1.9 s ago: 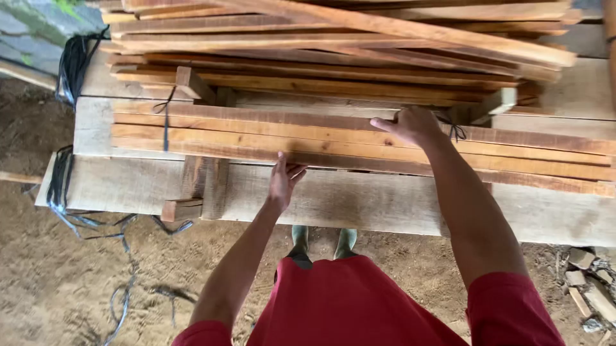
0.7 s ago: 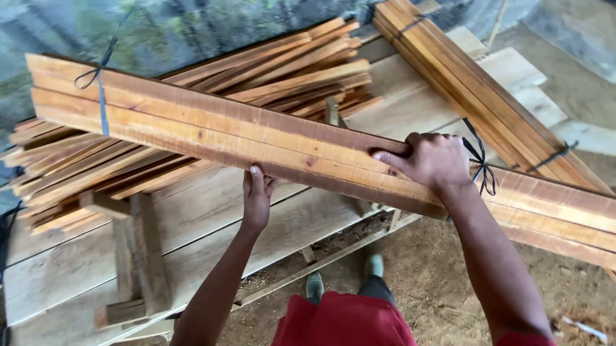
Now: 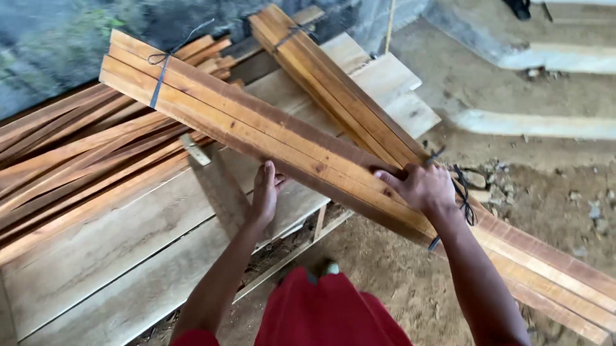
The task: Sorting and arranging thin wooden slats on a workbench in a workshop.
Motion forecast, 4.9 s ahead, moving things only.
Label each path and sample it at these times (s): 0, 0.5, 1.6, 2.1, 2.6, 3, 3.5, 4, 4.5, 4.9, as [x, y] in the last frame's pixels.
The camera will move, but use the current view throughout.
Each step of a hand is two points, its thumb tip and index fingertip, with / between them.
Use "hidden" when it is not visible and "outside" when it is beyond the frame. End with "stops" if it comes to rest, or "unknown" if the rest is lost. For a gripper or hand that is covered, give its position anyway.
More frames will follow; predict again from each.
tied bundle of wooden slats: [361, 185] [377, 141] [389, 125] [384, 118] [388, 112] [398, 102] [412, 74] stops
left hand: [269, 160]/[277, 162] [303, 107]/[305, 113] [350, 108]/[329, 107] [350, 111]/[331, 101] [355, 106]/[343, 80] [370, 136]/[372, 123] [319, 147]/[307, 130] [180, 279]/[150, 257] [99, 307]/[67, 294] [72, 263]/[51, 248]
right hand: [379, 176]/[406, 188] [395, 132]/[412, 155] [379, 146]/[404, 113] [368, 147]/[381, 107] [372, 139]/[384, 101] [377, 122]/[385, 106] [361, 127]/[359, 94] [229, 213]/[212, 170] [152, 203]/[138, 162] [143, 176]/[147, 144]

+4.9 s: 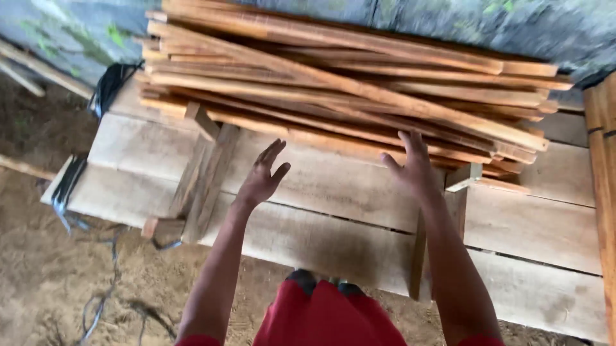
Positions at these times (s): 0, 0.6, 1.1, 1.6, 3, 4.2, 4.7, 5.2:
thin orange wooden slat: [346, 86] [346, 86] [329, 87] [328, 88] [324, 168] [328, 177] [323, 185] [324, 194]
left hand: [289, 167]/[285, 143] [285, 106]/[286, 86] [284, 99]/[271, 74] [271, 85]/[263, 61] [260, 164]/[258, 147] [258, 167]/[257, 156] [248, 174]/[248, 167] [255, 185]/[248, 178]
right hand: [381, 157]/[400, 133] [370, 117]/[386, 96] [375, 112]/[387, 91] [383, 110]/[397, 92] [373, 182]/[378, 167] [375, 190]/[381, 178] [372, 201]/[382, 193] [370, 206]/[385, 198]

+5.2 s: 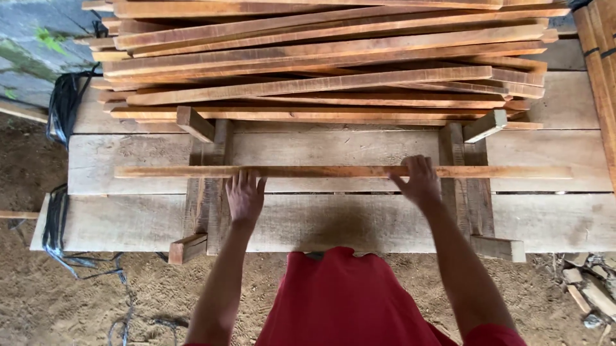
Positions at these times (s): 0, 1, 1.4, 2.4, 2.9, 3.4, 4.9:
thin orange wooden slat: [342, 172] [345, 183] [342, 192] [342, 201] [346, 211] [347, 210] [353, 212]
left hand: [267, 177]/[258, 171] [271, 188]/[262, 175] [266, 204]/[260, 189] [266, 203]/[258, 200] [270, 215]/[266, 208] [267, 216]/[261, 203] [257, 223]/[254, 207]
right hand: [391, 175]/[404, 164] [392, 186]/[404, 167] [391, 203]/[405, 184] [400, 203]/[403, 199] [405, 219]/[408, 211] [410, 217]/[410, 203] [425, 218]/[426, 210]

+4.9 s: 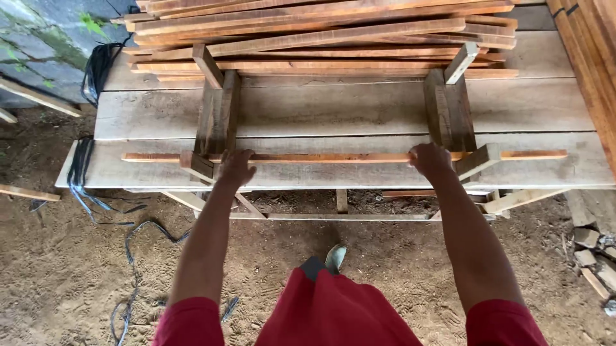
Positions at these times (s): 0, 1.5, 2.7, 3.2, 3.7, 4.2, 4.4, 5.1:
thin orange wooden slat: [344, 158] [327, 151] stops
thin tan wooden slat: [325, 13] [325, 13] outside [317, 63] [324, 91] [323, 88] [323, 85] [318, 91]
left hand: [255, 168]/[253, 154] [255, 18]/[257, 19] [259, 13]/outside [250, 69]/[238, 58] [265, 96]/[259, 83] [269, 78]/[259, 83] [270, 79]/[258, 72] [270, 98]/[261, 91]
right hand: [410, 163]/[412, 158] [382, 23]/[392, 26] [387, 11]/outside [385, 72]/[392, 59] [375, 100]/[380, 93] [369, 96]/[376, 86] [363, 90]/[374, 81] [368, 90]/[373, 83]

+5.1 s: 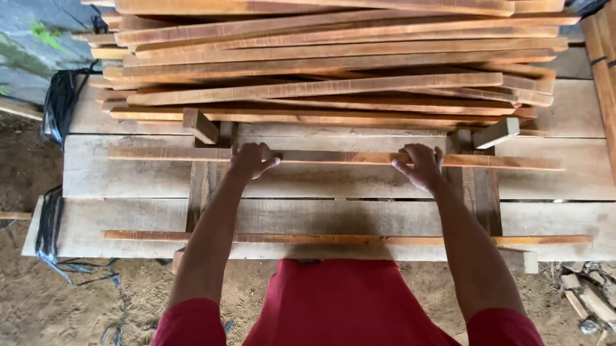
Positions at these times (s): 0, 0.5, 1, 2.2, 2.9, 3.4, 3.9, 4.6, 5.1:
thin tan wooden slat: [335, 158] [337, 159] [338, 166] [339, 169] [340, 180] [340, 179] [341, 183] [339, 198] [336, 203]
left hand: [279, 163]/[267, 151] [281, 161]/[276, 152] [283, 170]/[277, 149] [285, 161]/[273, 148] [276, 176]/[274, 161] [277, 179]/[272, 169] [276, 197]/[272, 175] [270, 201]/[267, 194] [268, 209]/[269, 197]
right hand: [394, 163]/[398, 150] [394, 165]/[404, 146] [396, 172]/[409, 154] [405, 175]/[405, 163] [403, 185]/[406, 179] [400, 183]/[408, 177] [401, 201]/[411, 188] [402, 210]/[409, 201] [400, 214]/[412, 205]

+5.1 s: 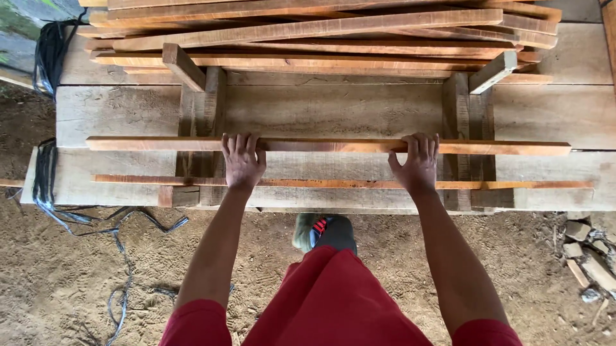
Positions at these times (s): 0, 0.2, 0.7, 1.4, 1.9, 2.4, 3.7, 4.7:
thin tan wooden slat: [327, 145] [325, 152] [332, 174] [333, 171] [326, 172] stops
left hand: [257, 148]/[258, 135] [261, 150]/[261, 151] [257, 163]/[257, 168] [261, 158]/[258, 163] [267, 156]/[263, 165] [246, 75]/[243, 76] outside [238, 32]/[209, 14]
right hand: [392, 152]/[403, 138] [388, 152]/[398, 147] [400, 155]/[405, 175] [397, 152]/[404, 169] [389, 159]/[398, 167] [401, 69]/[407, 72] outside [399, 29]/[423, 7]

